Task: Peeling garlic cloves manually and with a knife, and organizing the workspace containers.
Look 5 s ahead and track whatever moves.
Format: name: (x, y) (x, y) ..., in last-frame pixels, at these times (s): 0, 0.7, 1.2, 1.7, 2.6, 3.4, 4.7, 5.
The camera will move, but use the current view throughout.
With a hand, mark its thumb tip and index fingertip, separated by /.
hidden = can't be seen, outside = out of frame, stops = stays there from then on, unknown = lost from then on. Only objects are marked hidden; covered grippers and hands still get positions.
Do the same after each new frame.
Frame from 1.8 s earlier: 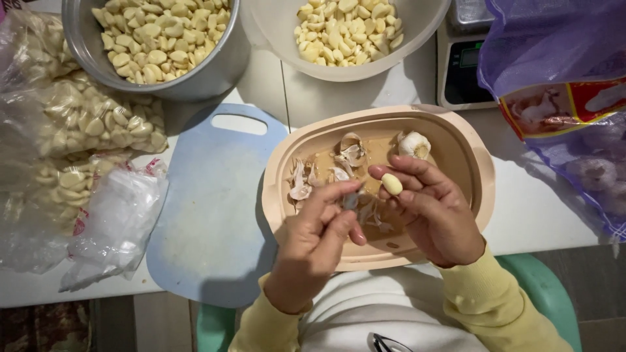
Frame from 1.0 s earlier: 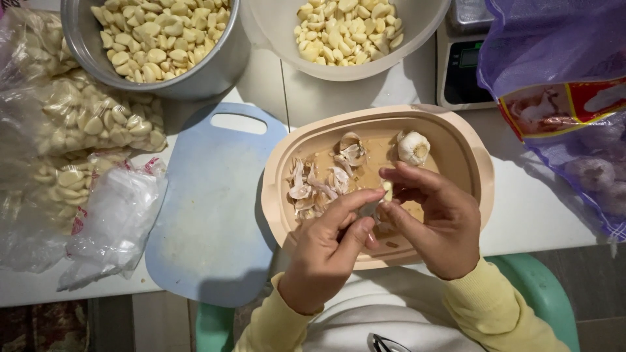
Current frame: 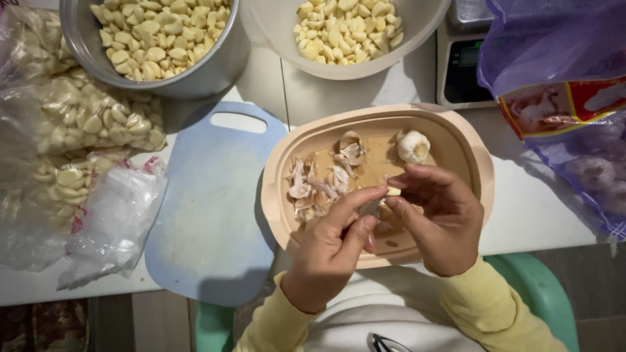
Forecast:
peeled garlic clove: (392, 192) (393, 191) (394, 186) (391, 194) (391, 160) (388, 97) hidden hidden
small green-handled knife: (369, 208) (375, 208) (335, 187) (335, 196) (340, 198) (337, 200) (325, 185) (342, 184)
partial garlic bulb: (351, 149) (351, 149) (351, 149) (351, 149) (351, 149) (351, 149) (345, 197) (355, 205)
left hand: (371, 222)/(385, 191) (375, 224)/(388, 189) (336, 197)/(344, 163) (339, 210)/(349, 170) (344, 210)/(348, 176) (341, 211)/(342, 183) (347, 206)/(340, 184) (361, 201)/(359, 193)
right hand: (389, 202)/(407, 170) (394, 198)/(418, 159) (393, 197)/(407, 166) (396, 194)/(403, 182) (403, 170)/(394, 148) (401, 96)/(394, 95) (355, 193)/(353, 178) (367, 208)/(359, 193)

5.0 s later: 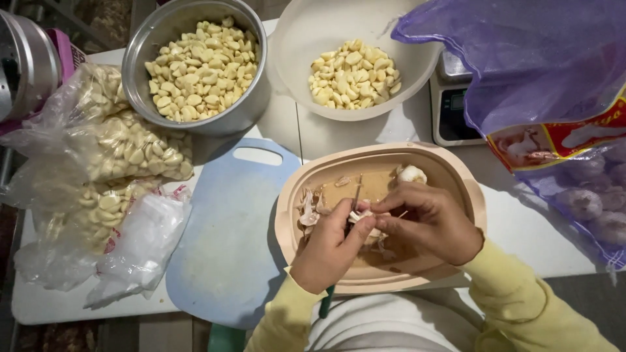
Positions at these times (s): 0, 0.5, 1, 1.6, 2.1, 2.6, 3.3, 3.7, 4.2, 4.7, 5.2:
small green-handled knife: (354, 203) (354, 207) (345, 209) (342, 213) (347, 213) (344, 213) (340, 207) (341, 210) (351, 213) (351, 207) (345, 201)
partial garlic bulb: (366, 222) (367, 220) (370, 221) (362, 222) (369, 221) (367, 223) (364, 227) (374, 218) (374, 223) (371, 230) (385, 213)
left hand: (371, 218)/(369, 212) (375, 221)/(370, 214) (358, 221)/(356, 223) (349, 231)/(344, 232) (356, 230)/(354, 226) (349, 230)/(346, 234) (349, 238)/(343, 239) (356, 230)/(359, 222) (357, 233)/(358, 224) (349, 233)/(347, 236) (365, 219)/(365, 215)
right hand: (377, 224)/(370, 211) (382, 218)/(379, 214) (376, 230)/(376, 207) (369, 233)/(357, 206) (377, 225)/(365, 204) (370, 230)/(363, 209) (366, 238)/(360, 218) (377, 226)/(372, 206) (377, 233)/(374, 209) (375, 234)/(368, 213) (373, 230)/(382, 192)

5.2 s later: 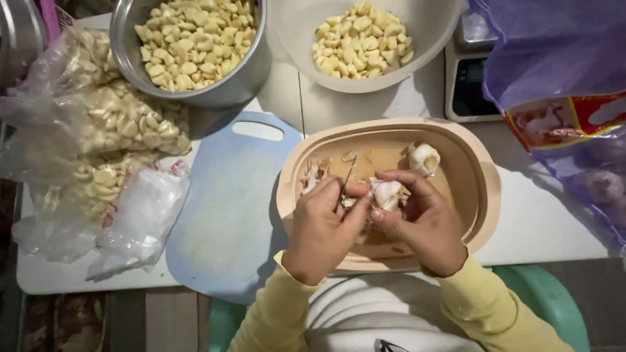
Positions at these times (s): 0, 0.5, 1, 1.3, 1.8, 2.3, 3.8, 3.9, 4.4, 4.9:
small green-handled knife: (345, 182) (325, 159) (311, 142) (335, 172) (334, 178) (342, 180) (390, 197) (393, 199) (394, 202) (386, 193)
partial garlic bulb: (387, 196) (392, 195) (416, 199) (404, 187) (393, 188) (389, 188) (390, 194) (392, 196) (392, 202) (392, 204)
left hand: (366, 201)/(366, 198) (340, 181)/(342, 178) (323, 158)/(326, 159) (332, 187)/(326, 182) (334, 196)/(336, 187) (354, 193)/(348, 190) (383, 216)/(376, 186) (383, 216)/(376, 181) (386, 220)/(382, 187) (384, 213)/(383, 184)
right hand: (374, 213)/(385, 174) (406, 205)/(381, 174) (431, 214)/(403, 172) (420, 197)/(398, 164) (402, 198)/(399, 160) (404, 192)/(401, 164) (395, 208)/(390, 178) (395, 212)/(393, 180) (396, 216)/(394, 187) (394, 214)/(396, 192)

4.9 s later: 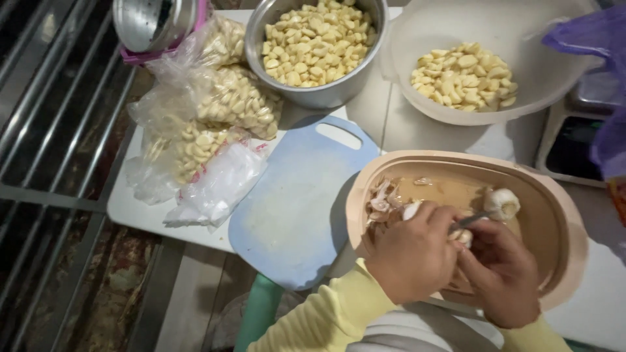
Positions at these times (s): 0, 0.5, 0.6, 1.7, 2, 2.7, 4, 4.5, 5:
small green-handled knife: (462, 224) (455, 227) (453, 227) (448, 206) (435, 191) (421, 190) (453, 202) (419, 188) (418, 181)
partial garlic bulb: (462, 237) (462, 237) (459, 236) (462, 224) (467, 216) (491, 208) (452, 224) (448, 211) (493, 205)
left hand: (456, 242)/(459, 215) (452, 242)/(461, 211) (446, 246)/(453, 218) (438, 224)/(447, 211) (432, 218)/(458, 196) (418, 203)/(421, 200) (439, 227)/(446, 209) (414, 207)/(444, 192) (424, 199)/(447, 190)
right hand: (457, 248)/(465, 227) (456, 254)/(466, 232) (452, 253)/(463, 231) (462, 236)/(467, 215) (474, 225)/(475, 200) (497, 218)/(498, 195) (444, 230)/(451, 208) (472, 218)/(474, 193) (501, 218)/(505, 185)

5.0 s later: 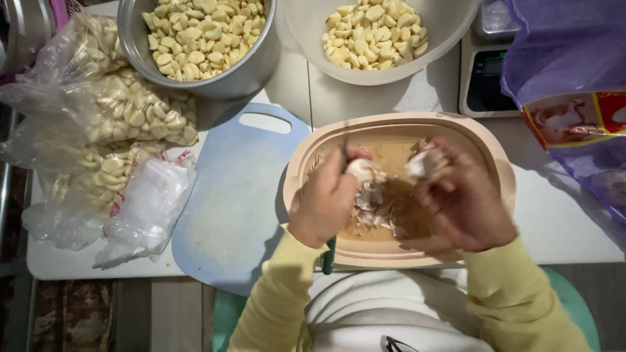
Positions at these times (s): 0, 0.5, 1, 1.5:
small green-handled knife: (343, 159) (391, 172) (386, 135) (411, 204)
left hand: (352, 178)/(374, 161) (369, 195)/(376, 181) (378, 169)/(379, 148) (373, 177)/(392, 131)
right hand: (432, 176)/(431, 141) (416, 205)/(404, 173) (411, 207)/(408, 166) (405, 219)/(397, 210)

